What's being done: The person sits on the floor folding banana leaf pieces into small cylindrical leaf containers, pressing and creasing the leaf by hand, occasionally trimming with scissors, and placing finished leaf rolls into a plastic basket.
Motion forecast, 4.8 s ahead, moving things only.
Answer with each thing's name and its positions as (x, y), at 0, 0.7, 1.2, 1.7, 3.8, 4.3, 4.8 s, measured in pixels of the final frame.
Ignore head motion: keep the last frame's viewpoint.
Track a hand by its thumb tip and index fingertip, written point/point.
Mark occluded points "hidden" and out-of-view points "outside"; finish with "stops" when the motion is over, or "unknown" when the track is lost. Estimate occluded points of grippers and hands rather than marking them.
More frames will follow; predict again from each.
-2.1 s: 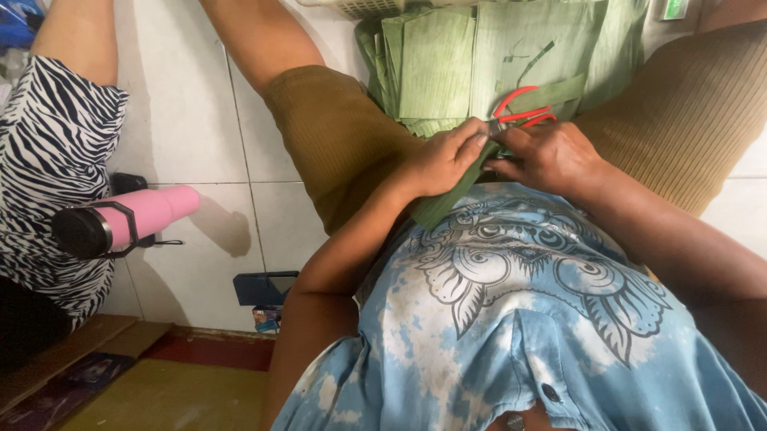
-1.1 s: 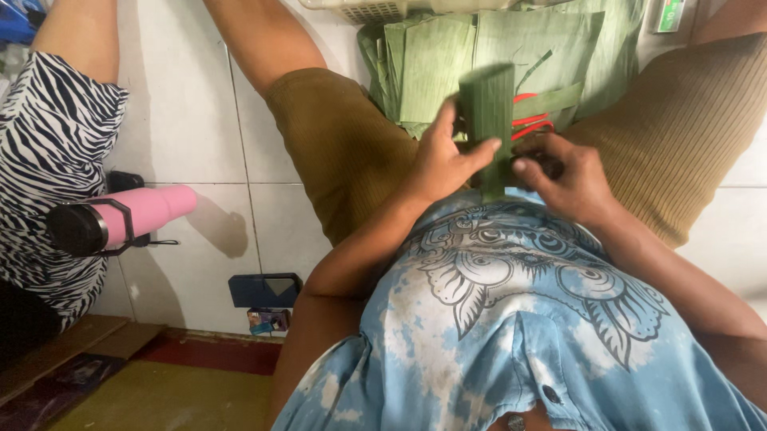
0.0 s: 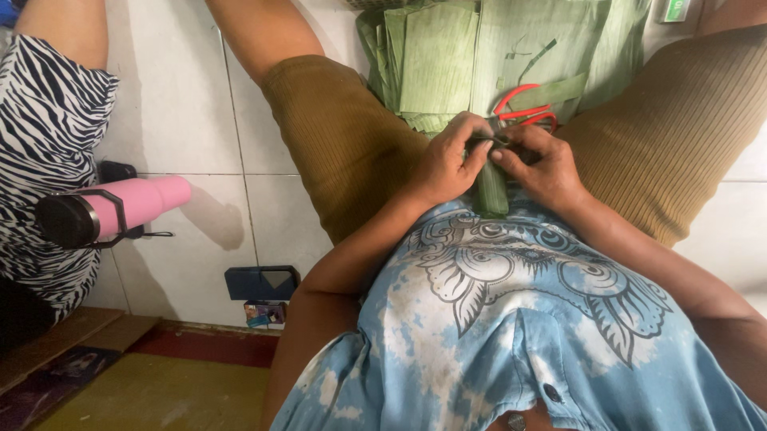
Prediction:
folded banana leaf tube: (490, 174) (492, 172) (474, 161) (461, 176) outside stops
small teal stapler: (523, 156) (523, 163) (523, 169) (500, 160) outside (516, 70) (515, 81)
left hand: (488, 143)/(486, 132) (496, 147)/(488, 144) (471, 119)/(489, 126) (471, 140)/(470, 142) (442, 73)/(418, 55) (436, 51)/(425, 40) (432, 70)/(426, 50)
right hand: (499, 157)/(502, 137) (510, 142)/(512, 131) (511, 136)/(508, 129) (481, 182)/(491, 136) outside (500, 73)/(498, 72) (490, 85)/(501, 71)

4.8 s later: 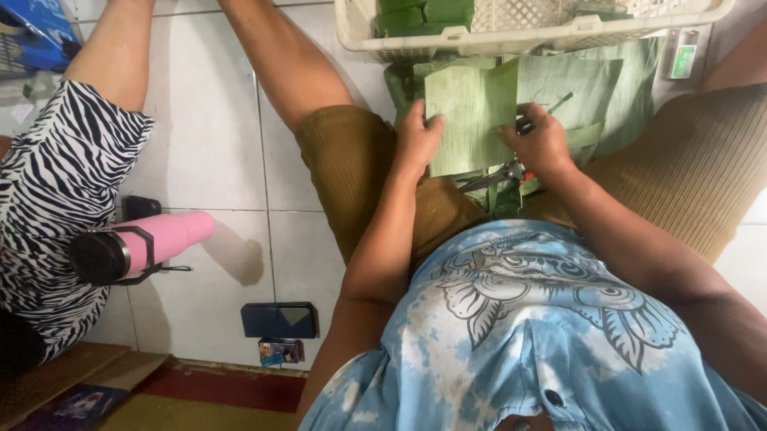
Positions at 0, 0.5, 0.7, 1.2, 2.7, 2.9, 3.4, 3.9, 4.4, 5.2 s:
small teal stapler: (524, 125) (520, 129) (519, 133) (569, 114) hidden hidden hidden hidden (537, 138) (530, 155)
curled banana leaf piece: (470, 117) (479, 130) (487, 142) (480, 142) (481, 137) (486, 137) (489, 128) (492, 127) (493, 134) (491, 141)
left hand: (445, 113)/(439, 96) (447, 106)/(461, 100) (476, 126)/(475, 119) (474, 143)/(471, 142) (482, 124)/(491, 116) (485, 120)/(497, 111) (492, 117)/(493, 105) (495, 125)/(494, 111) (498, 131)/(499, 120) (497, 142)/(498, 136)
right hand: (500, 128)/(509, 116) (492, 135)/(512, 115) (492, 142)/(515, 125) (553, 115)/(555, 103) (506, 175)/(504, 158) (505, 164)/(500, 140) (526, 165)/(518, 153) (518, 158)/(520, 150) (514, 132)/(526, 123) (508, 148)/(512, 134)

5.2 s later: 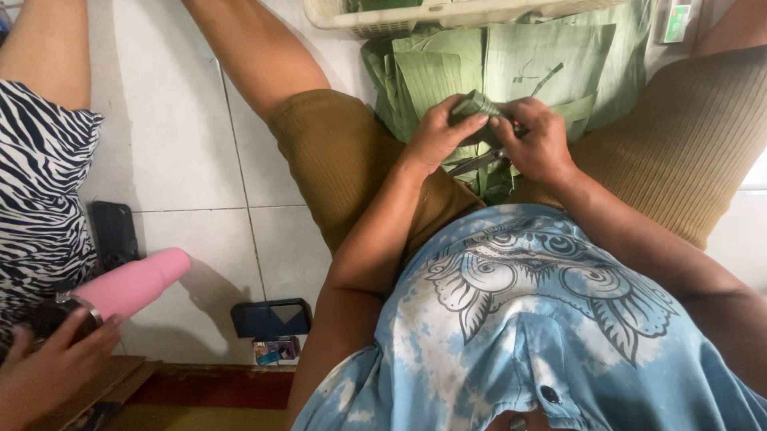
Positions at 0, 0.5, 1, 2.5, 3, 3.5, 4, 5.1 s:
small teal stapler: (518, 129) (538, 156) (555, 119) (511, 152) (515, 137) (512, 133) (537, 165) (520, 147)
curled banana leaf piece: (478, 117) (500, 139) (553, 76) (553, 54) stops
long banana leaf piece: (428, 78) (428, 78) (427, 78) (499, 130) (490, 131) (502, 122) (509, 149) (505, 188)
left hand: (483, 117)/(484, 110) (495, 121)/(474, 129) (455, 69)/(453, 74) (483, 133)/(474, 108) (479, 124)/(474, 110) (484, 120)/(475, 82) (499, 130)/(484, 96) (485, 131)/(491, 121)
right hand: (495, 122)/(499, 108) (500, 143)/(500, 126) (534, 83)/(537, 70) (488, 125)/(484, 114) (494, 136)/(490, 104) (480, 139)/(498, 92) (512, 125)/(506, 101) (499, 142)/(499, 120)

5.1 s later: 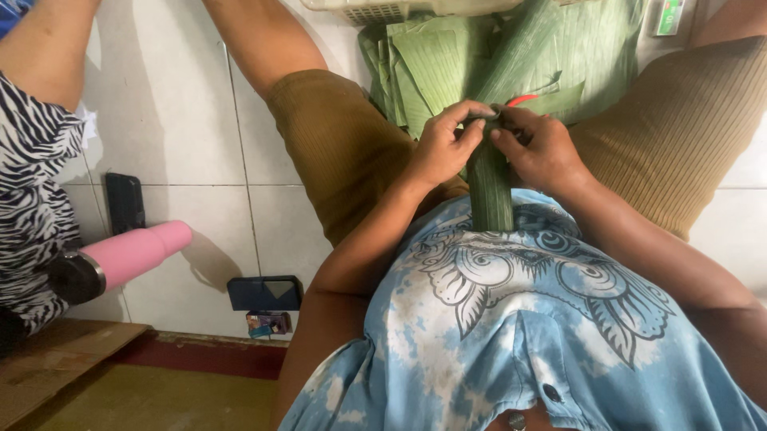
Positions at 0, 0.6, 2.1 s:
small teal stapler: (518, 141) (534, 166) (507, 159)
long banana leaf piece: (489, 174) (492, 175) (445, 193)
left hand: (483, 124)/(489, 114) (472, 121)/(482, 120) (476, 145)/(475, 146)
right hand: (496, 135)/(499, 113) (505, 129)/(502, 121) (488, 181)/(498, 135)

